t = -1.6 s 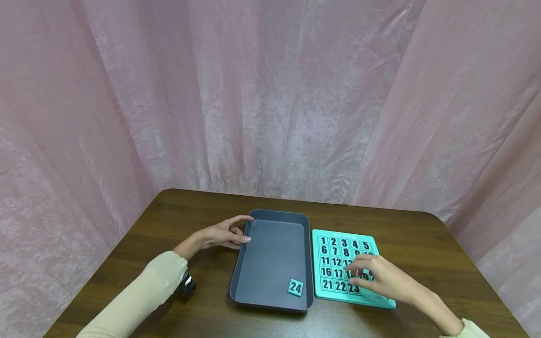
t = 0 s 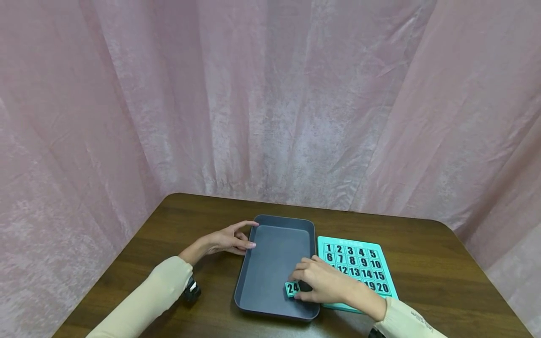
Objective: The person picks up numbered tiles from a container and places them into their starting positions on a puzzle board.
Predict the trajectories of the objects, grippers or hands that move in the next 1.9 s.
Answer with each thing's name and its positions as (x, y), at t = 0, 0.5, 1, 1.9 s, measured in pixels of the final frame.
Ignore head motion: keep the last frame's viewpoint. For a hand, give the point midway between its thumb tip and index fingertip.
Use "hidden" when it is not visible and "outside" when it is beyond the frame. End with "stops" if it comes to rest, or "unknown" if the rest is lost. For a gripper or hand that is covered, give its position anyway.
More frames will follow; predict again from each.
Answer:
turquoise number 24 tile: (292, 289) (296, 290) (307, 285) (347, 278)
right hand: (289, 289) (292, 289) (305, 284) (345, 277)

